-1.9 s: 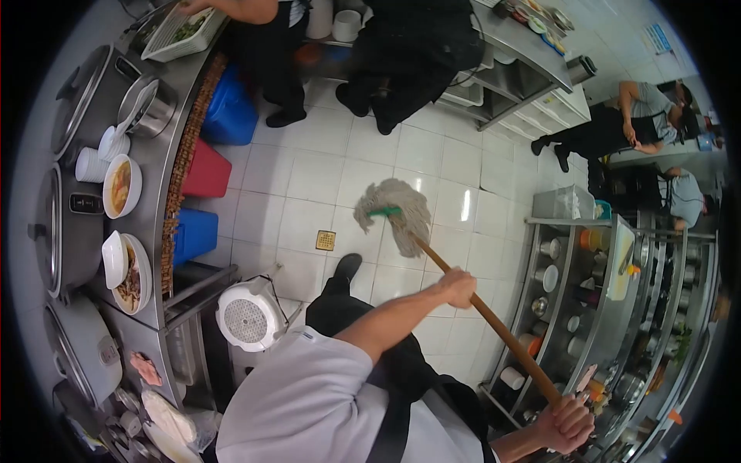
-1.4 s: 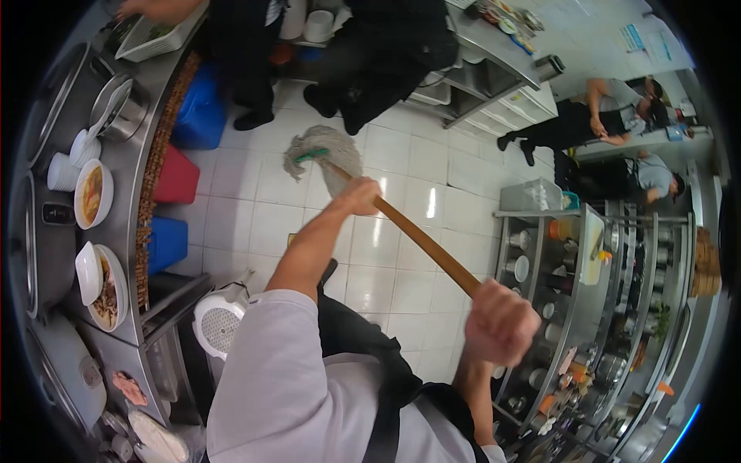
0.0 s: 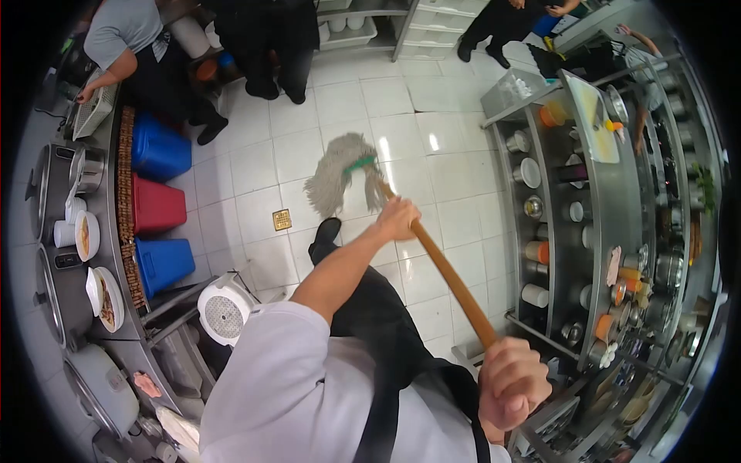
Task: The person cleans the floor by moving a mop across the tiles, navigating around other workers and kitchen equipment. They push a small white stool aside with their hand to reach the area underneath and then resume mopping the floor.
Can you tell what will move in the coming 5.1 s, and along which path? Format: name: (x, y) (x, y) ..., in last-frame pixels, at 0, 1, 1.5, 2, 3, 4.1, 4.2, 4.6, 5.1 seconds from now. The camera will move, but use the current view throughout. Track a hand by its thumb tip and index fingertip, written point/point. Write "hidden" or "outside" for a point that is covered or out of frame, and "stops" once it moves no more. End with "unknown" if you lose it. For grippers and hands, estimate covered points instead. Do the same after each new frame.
string mop with wooden handle: (419, 231) (333, 92) (359, 67) (372, 56) (440, 312) (210, 198) (187, 196) (203, 228) (388, 288)
left hand: (414, 232)/(411, 226) (409, 152)/(394, 156) (396, 116)/(386, 118) (391, 87)/(384, 87) (461, 318)/(455, 312) (259, 186)/(259, 181) (235, 185)/(234, 176) (218, 223)/(211, 211) (433, 290)/(427, 283)

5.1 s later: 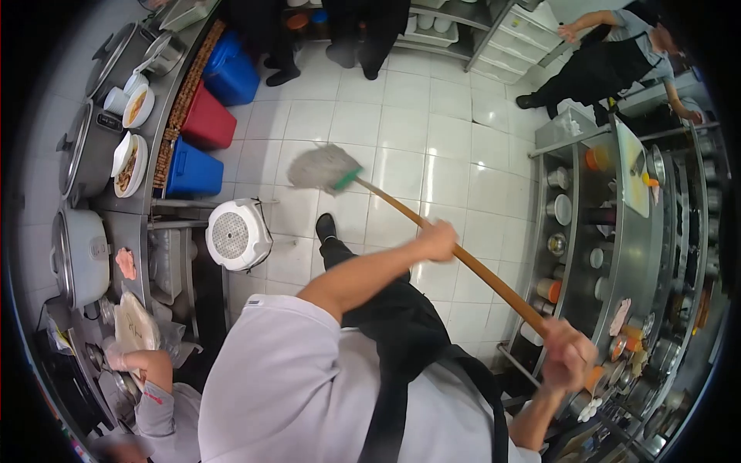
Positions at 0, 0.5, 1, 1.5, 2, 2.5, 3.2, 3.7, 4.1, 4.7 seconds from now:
string mop with wooden handle: (410, 214) (487, 277) (351, 104) (324, 132) (457, 313) (377, 288) (208, 185) (337, 308) (446, 404) (378, 333)
left hand: (447, 254)/(444, 246) (517, 329)/(512, 323) (396, 150)/(394, 147) (372, 170)/(369, 160) (485, 329)/(483, 325) (437, 305)/(433, 302) (247, 198)/(243, 178) (399, 314)/(405, 300) (468, 405)/(466, 401) (423, 339)/(423, 335)
right hand: (570, 353)/(562, 357) (622, 441)/(614, 432) (484, 155)/(478, 178) (422, 213)/(420, 228) outside (565, 457)/(551, 457) (227, 238)/(230, 245) outside outside outside

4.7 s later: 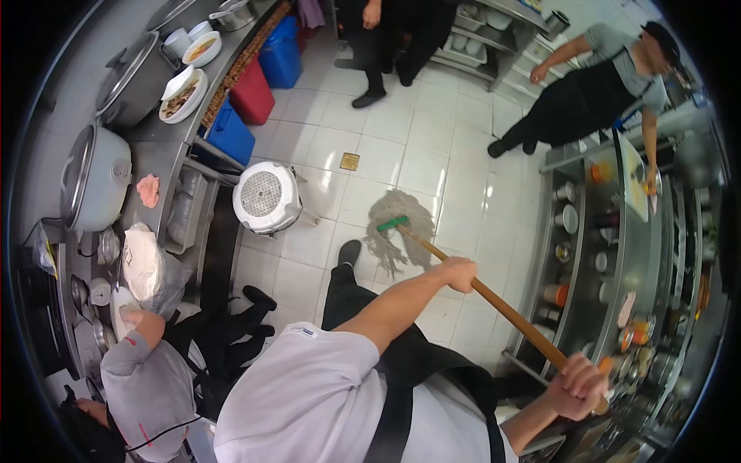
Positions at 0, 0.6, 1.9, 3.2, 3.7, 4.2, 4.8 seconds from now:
string mop with wooden handle: (439, 253) (288, 132) (312, 41) (305, 29) (329, 2) (307, 28) (306, 20)
left hand: (465, 287)/(464, 285) (306, 160)/(308, 146) (338, 57)/(333, 60) (352, 71)/(344, 71) (346, 25)/(342, 14) (348, 67)/(344, 59) (347, 50)/(342, 48)
right hand: (600, 386)/(582, 394) (303, 183)/(305, 186) (295, 13)/(302, 22) outside/(316, 3) outside (320, 13)/(326, 22) outside/(318, 8)

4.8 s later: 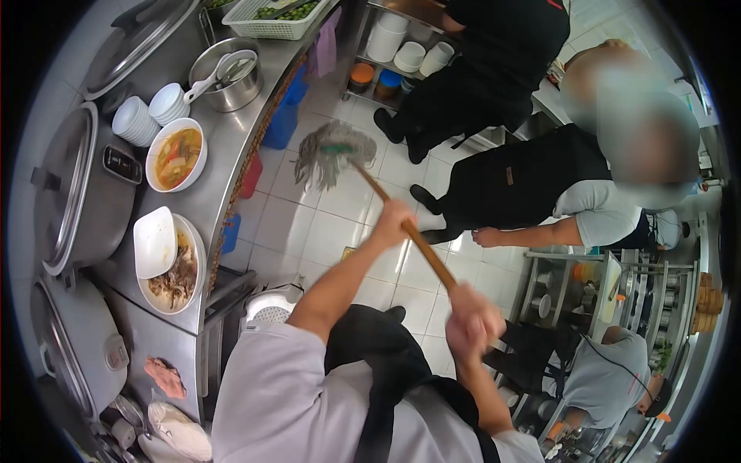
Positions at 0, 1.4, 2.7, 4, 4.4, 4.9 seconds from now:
string mop with wooden handle: (381, 193) (405, 183) (399, 368) outside outside outside
left hand: (414, 225)/(410, 225) (411, 223)/(417, 200) (450, 356)/(444, 345) (484, 455)/(481, 450) stops
right hand: (473, 318)/(466, 319) (421, 281)/(424, 284) outside outside outside outside

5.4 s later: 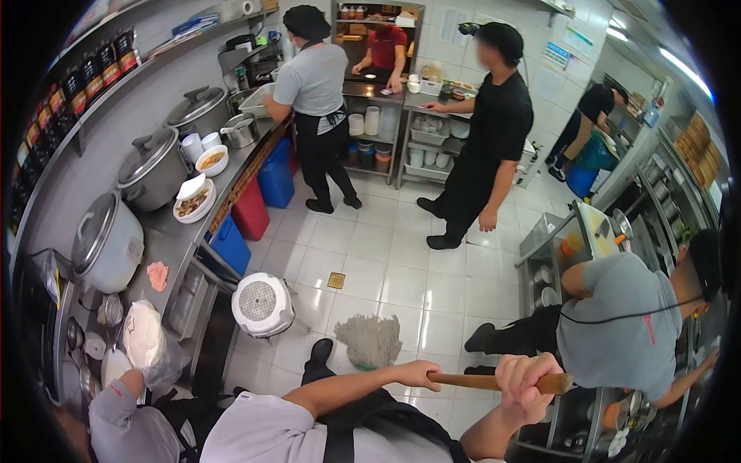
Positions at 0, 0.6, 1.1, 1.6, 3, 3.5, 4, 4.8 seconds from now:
string mop with wooden handle: (446, 379) (386, 326) (353, 260) (371, 281) (392, 350) (386, 354) (389, 359) (368, 336)
small white plastic stool: (261, 303) (261, 303) (261, 303) (260, 301) (265, 291) (281, 255) (271, 217) (266, 216)
left hand: (439, 390)/(436, 380) (395, 356)/(403, 344) (276, 306)/(272, 307) (268, 302)/(263, 301) (278, 297)/(267, 282) (287, 268)/(289, 247) (277, 232)/(275, 220) (404, 384)/(425, 373)
right hand: (528, 394)/(530, 384) (404, 274)/(419, 272) (446, 179)/(452, 194) (482, 183)/(483, 197) (565, 357)/(544, 374) (553, 383)/(528, 390) (544, 359)/(520, 373) (506, 332)/(498, 361)

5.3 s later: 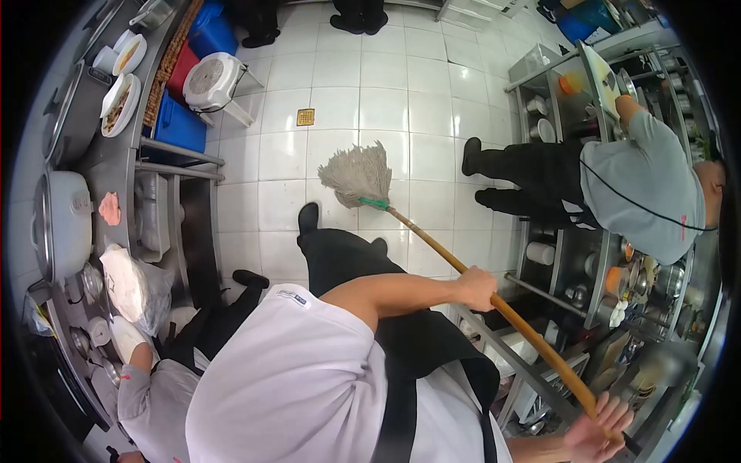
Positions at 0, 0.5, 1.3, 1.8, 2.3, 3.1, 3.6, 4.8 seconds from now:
string mop with wooden handle: (452, 260) (407, 229) (221, 181) (392, 273) (452, 314) (242, 274) (274, 308) (341, 312)
left hand: (490, 309)/(483, 297) (456, 261)/(455, 255) (273, 183)/(273, 177) (430, 264)/(430, 255) (492, 311)/(491, 306) (279, 241)/(276, 230) (314, 278)/(310, 269) (330, 263)/(325, 258)
right hand: (633, 431)/(614, 429) (623, 355)/(603, 362) (307, 272)/(318, 274) (562, 418)/(559, 408) (614, 446)/(597, 438) (311, 428)/(318, 410) (394, 426)/(397, 418) (401, 425)/(400, 420)

